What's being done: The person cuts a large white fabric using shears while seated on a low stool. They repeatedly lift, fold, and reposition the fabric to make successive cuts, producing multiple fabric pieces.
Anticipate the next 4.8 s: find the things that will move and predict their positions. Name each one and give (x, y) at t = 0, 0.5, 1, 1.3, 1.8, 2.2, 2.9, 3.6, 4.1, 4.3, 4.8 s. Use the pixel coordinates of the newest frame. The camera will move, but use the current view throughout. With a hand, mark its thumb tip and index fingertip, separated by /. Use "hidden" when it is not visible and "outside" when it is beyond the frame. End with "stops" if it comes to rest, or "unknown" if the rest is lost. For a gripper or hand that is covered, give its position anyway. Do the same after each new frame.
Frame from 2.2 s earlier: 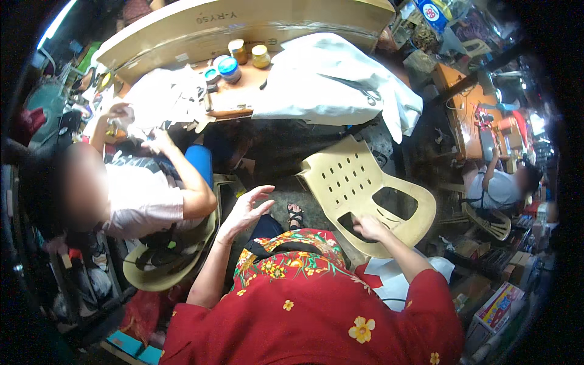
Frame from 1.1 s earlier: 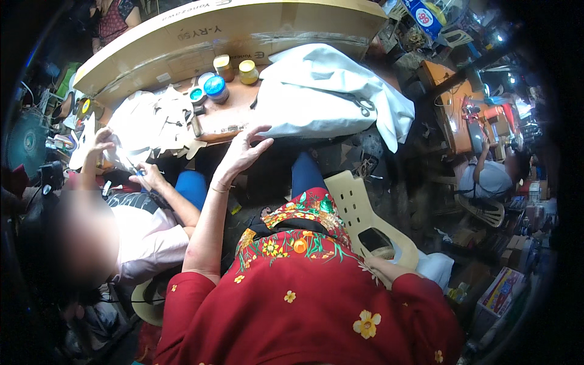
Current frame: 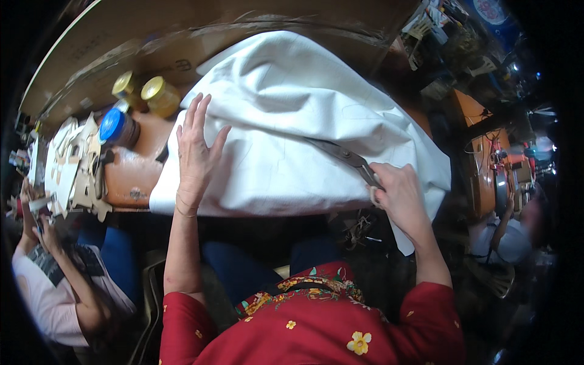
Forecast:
large white fabric sheet: (297, 137) (286, 136) (314, 156) (320, 146) (320, 146) (303, 148) (317, 129) (299, 127) (288, 138) (289, 146) (290, 167)
large metal shears: (354, 162) (411, 160) (432, 110) (404, 82) (438, 88) (443, 93) (506, 93) (438, 105) (433, 170) (355, 235) (318, 290)
left hand: (228, 129)/(211, 96) (202, 133)/(185, 116) (317, 136)/(332, 78) (321, 140)/(309, 118) (319, 141)/(306, 128) (320, 138)/(309, 122) (175, 70)/(169, 70) (221, 166)/(211, 146) (270, 213)/(264, 200) (274, 220)/(275, 212) (279, 241)/(279, 233)
right hand: (375, 188)/(373, 167) (410, 182)/(424, 168) (416, 125)/(421, 113) (384, 83)/(395, 83) (417, 79)/(429, 84) (428, 103)/(436, 98) (493, 102)/(502, 93) (442, 114)/(442, 92) (414, 169)/(415, 147) (358, 254)/(341, 230) (333, 302)/(316, 288)

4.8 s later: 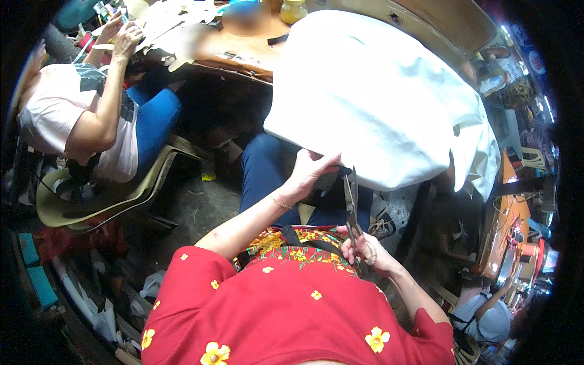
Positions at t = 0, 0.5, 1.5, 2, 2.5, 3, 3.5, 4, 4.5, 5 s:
large white fabric sheet: (374, 100) (373, 102) (358, 99) (354, 103) (371, 101) (376, 98) (373, 104) (373, 101) stops
large metal shears: (351, 217) (357, 194) (348, 193) (348, 195) (346, 193) (346, 191) (348, 191) (348, 192) (350, 189) (355, 183)
left hand: (338, 153)/(338, 151) (345, 151)/(344, 151) (311, 149)/(301, 146) (283, 155)/(285, 155) (311, 150)/(315, 148) (341, 151)/(338, 144) (345, 158)/(342, 151) (341, 164)/(338, 152) (335, 167)/(334, 160) (332, 171)/(331, 158)
right hand: (360, 237)/(339, 229) (377, 216)/(338, 209) (356, 207)/(329, 210) (354, 208)/(328, 211) (345, 211)/(323, 213) (341, 210)/(322, 211) (347, 215)/(322, 212) (340, 217)/(326, 221) (343, 210)/(329, 212) (343, 208)/(335, 209)

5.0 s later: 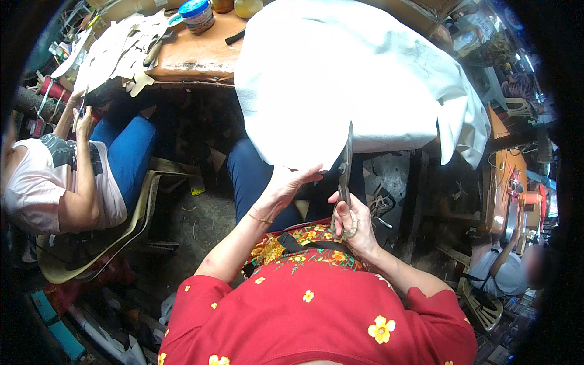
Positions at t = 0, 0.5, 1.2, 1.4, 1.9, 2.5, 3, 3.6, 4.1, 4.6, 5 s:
large white fabric sheet: (345, 82) (341, 81) (341, 79) (340, 79) (334, 82) (337, 83) (320, 92) (318, 101) (310, 103) (331, 95) (340, 96)
large metal shears: (346, 173) (344, 169) (336, 169) (340, 159) (334, 168) (327, 170) (330, 174) (328, 177) (329, 177) (328, 177) (325, 174)
left hand: (320, 165)/(316, 151) (311, 170)/(310, 159) (306, 181)/(307, 169) (303, 187)/(304, 174) (296, 205)/(297, 188) (273, 166)/(286, 156) (260, 172)/(256, 162) (285, 199)/(257, 179) (282, 197)/(232, 181) (277, 195)/(250, 177) (258, 172)/(266, 164)
right hand: (339, 203)/(331, 203) (335, 198)/(336, 198) (330, 191)/(319, 195) (334, 186)/(324, 189) (323, 197)/(323, 199) (319, 202)/(316, 200) (325, 203)/(317, 200) (329, 200)/(319, 199) (330, 198)/(320, 199) (321, 201)/(315, 200) (314, 200)/(312, 202)

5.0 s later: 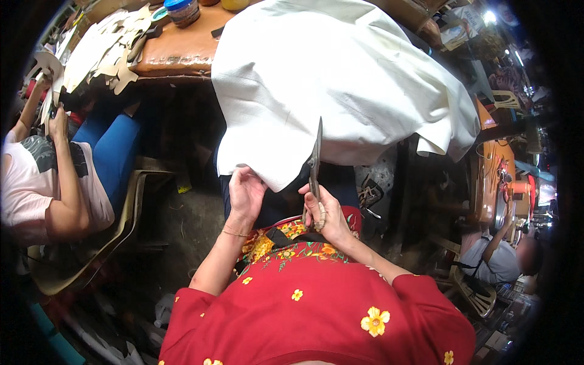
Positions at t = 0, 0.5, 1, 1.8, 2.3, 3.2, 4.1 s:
large white fabric sheet: (328, 87) (327, 79) (326, 76) (317, 82) (308, 96) (298, 118) (291, 127)
large metal shears: (315, 166) (315, 168) (313, 170) (314, 184) (430, 75) (413, 83) (418, 81)
left hand: (246, 166)/(254, 158) (258, 162)/(262, 156) (258, 155)/(274, 153) (246, 139)/(244, 131) (192, 189)/(203, 178) (199, 219)/(195, 215) (192, 201)/(190, 197)
right hand: (306, 193)/(302, 195) (307, 195)/(302, 195) (306, 200)/(300, 200) (328, 218)/(326, 211) (416, 84)/(426, 69) (405, 94)/(421, 85) (409, 91)/(423, 82)

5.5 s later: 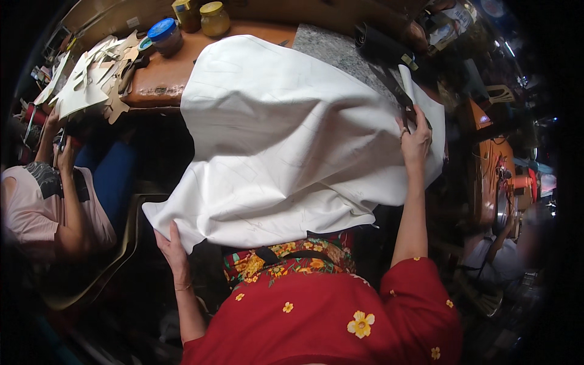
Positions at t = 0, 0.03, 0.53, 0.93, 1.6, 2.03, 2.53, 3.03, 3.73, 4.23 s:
large white fabric sheet: (297, 146) (297, 147) (306, 127) (338, 77) (319, 89) (330, 74) (337, 86) (323, 85) (330, 93) (337, 95)
large metal shears: (405, 105) (406, 105) (498, 73) (492, 49) (450, 122) (466, 104) (460, 158) (425, 169) (324, 192) (332, 177)
left hand: (171, 221)/(162, 212) (170, 219)/(161, 210) (81, 145)/(67, 130) (192, 21)/(186, 16) (209, 43)/(208, 36) (214, 10)/(213, 6) (235, 66)/(225, 51) (306, 148)/(318, 134) (294, 155)/(309, 142) (295, 162)/(306, 150)
right hand: (401, 116)/(414, 103) (400, 117)/(414, 103) (486, 65)/(496, 61) (487, 48)/(496, 43) (443, 134)/(457, 128) (463, 106)/(472, 96) (446, 150)/(458, 152) (401, 168)/(413, 169) (306, 230)/(303, 217) (326, 200)/(305, 195)

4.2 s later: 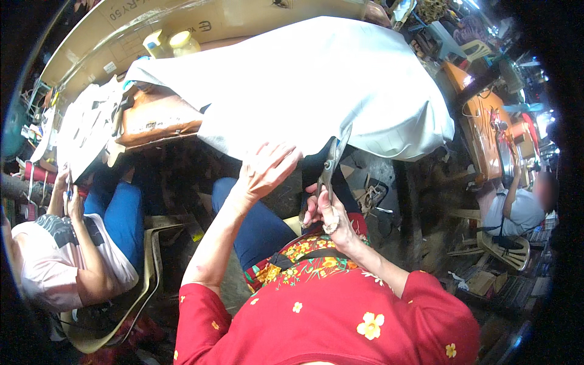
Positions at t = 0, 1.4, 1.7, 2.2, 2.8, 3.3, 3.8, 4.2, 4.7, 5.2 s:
large metal shears: (329, 169) (332, 156) (333, 155) (338, 149) (348, 143) (352, 138) (357, 134) (359, 134) stops
left hand: (291, 164)/(298, 150) (288, 172)/(294, 161) (287, 172)/(292, 162) (282, 171)/(286, 161) (273, 171)/(280, 166) (268, 174)/(275, 168) (263, 173)/(268, 168) (256, 175)/(262, 169) (254, 177)/(258, 171) (239, 109)/(236, 91)
right hand: (327, 191)/(308, 193) (327, 170)/(316, 184) (325, 167)/(311, 178) (332, 155)/(314, 166) (340, 154)/(327, 165) (348, 150)/(331, 160) (355, 144)/(337, 155) (354, 147)/(340, 159) (362, 142)/(345, 154) (365, 147)/(343, 154)

